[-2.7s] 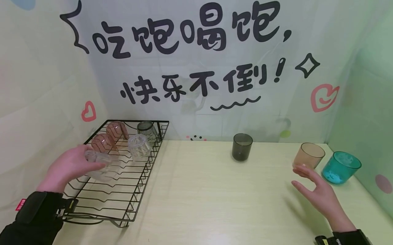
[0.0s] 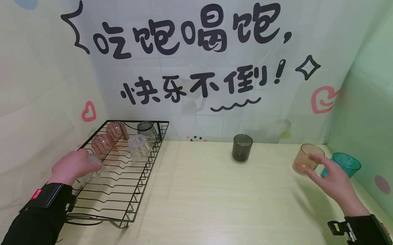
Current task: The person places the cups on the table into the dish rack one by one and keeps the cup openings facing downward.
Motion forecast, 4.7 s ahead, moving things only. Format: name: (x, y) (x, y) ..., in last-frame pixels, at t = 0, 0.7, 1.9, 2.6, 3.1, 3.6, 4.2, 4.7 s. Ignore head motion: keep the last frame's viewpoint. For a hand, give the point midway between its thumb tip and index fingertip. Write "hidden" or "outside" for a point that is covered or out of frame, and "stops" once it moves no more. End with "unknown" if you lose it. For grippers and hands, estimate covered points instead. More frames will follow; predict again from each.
left hand: (95, 161) (96, 157) (104, 148) (115, 154) (120, 151) (128, 154) (138, 153) (146, 153)

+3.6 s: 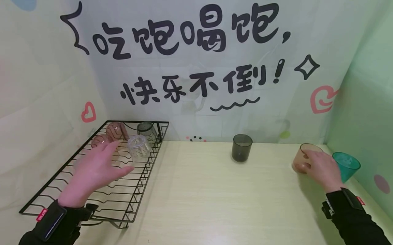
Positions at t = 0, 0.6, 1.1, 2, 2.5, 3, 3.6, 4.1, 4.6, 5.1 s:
translucent peach cup: (307, 159) (308, 159) (303, 158) (287, 153) (276, 148) (268, 145) (259, 144) (251, 146) (242, 147) (233, 148)
left hand: (127, 154) (138, 153) (146, 153) (155, 152) (162, 149) (170, 146) (181, 150) (191, 152) (194, 152) (201, 152)
right hand: (295, 156) (298, 159) (293, 159) (279, 158) (270, 154) (262, 153) (256, 153) (250, 157) (243, 157) (238, 159)

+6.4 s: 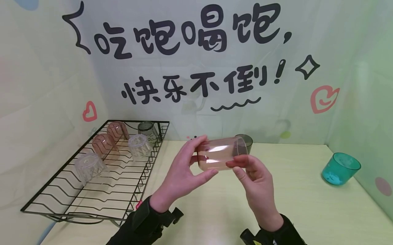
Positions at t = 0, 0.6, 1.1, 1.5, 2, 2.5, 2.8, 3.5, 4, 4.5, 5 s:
translucent peach cup: (222, 154) (222, 154) (218, 152) (209, 148) (199, 144) (191, 142) (187, 142) (179, 140) (169, 140) (160, 139) (153, 139)
left hand: (209, 153) (209, 152) (206, 150) (197, 147) (188, 145) (180, 142) (176, 141) (169, 139) (160, 138) (152, 138) (144, 137)
right hand: (229, 162) (230, 161) (238, 159) (244, 158) (253, 157) (258, 158) (260, 159) (264, 160) (269, 160) (272, 161) (278, 161)

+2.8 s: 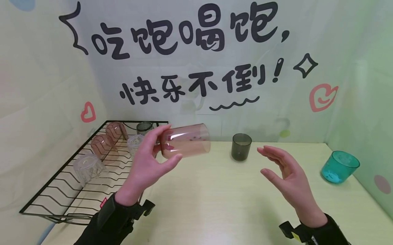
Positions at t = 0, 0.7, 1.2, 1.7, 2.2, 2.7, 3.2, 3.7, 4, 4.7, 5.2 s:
translucent peach cup: (185, 142) (177, 140) (167, 140) (158, 139) (151, 139) (140, 140) (132, 143) (126, 145) (124, 148) (122, 157) (124, 163)
left hand: (174, 141) (168, 140) (158, 138) (150, 138) (142, 138) (134, 138) (127, 139) (120, 140) (118, 143) (117, 150) (121, 155)
right hand: (258, 158) (262, 159) (267, 159) (271, 160) (277, 160) (281, 163) (286, 164) (288, 165) (290, 165) (294, 167) (297, 167)

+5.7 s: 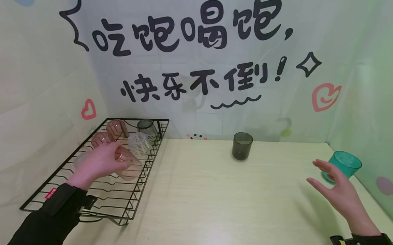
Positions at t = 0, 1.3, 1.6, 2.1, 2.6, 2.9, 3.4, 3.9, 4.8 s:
left hand: (127, 158) (133, 159) (134, 158) (134, 153) (129, 149) (130, 147) (137, 148) (147, 152) (159, 157)
right hand: (305, 166) (310, 164) (311, 164) (316, 161) (321, 160) (322, 160) (324, 160) stops

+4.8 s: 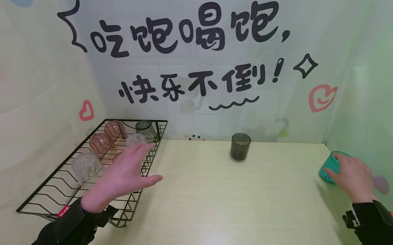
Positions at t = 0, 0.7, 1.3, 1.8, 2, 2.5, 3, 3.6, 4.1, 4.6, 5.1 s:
translucent teal cup: (336, 167) (335, 167) (335, 167) (328, 166) (322, 164) (309, 160) (298, 158) (282, 154) (270, 152) (258, 151) (248, 146)
left hand: (157, 158) (161, 162) (167, 161) (172, 160) (174, 159) (178, 159) (181, 158) (186, 157) (188, 157) (190, 156) (194, 152)
right hand: (322, 162) (323, 164) (325, 165) (318, 165) (313, 165) (302, 161) (292, 161) (279, 158) (269, 158) (260, 157) (254, 154)

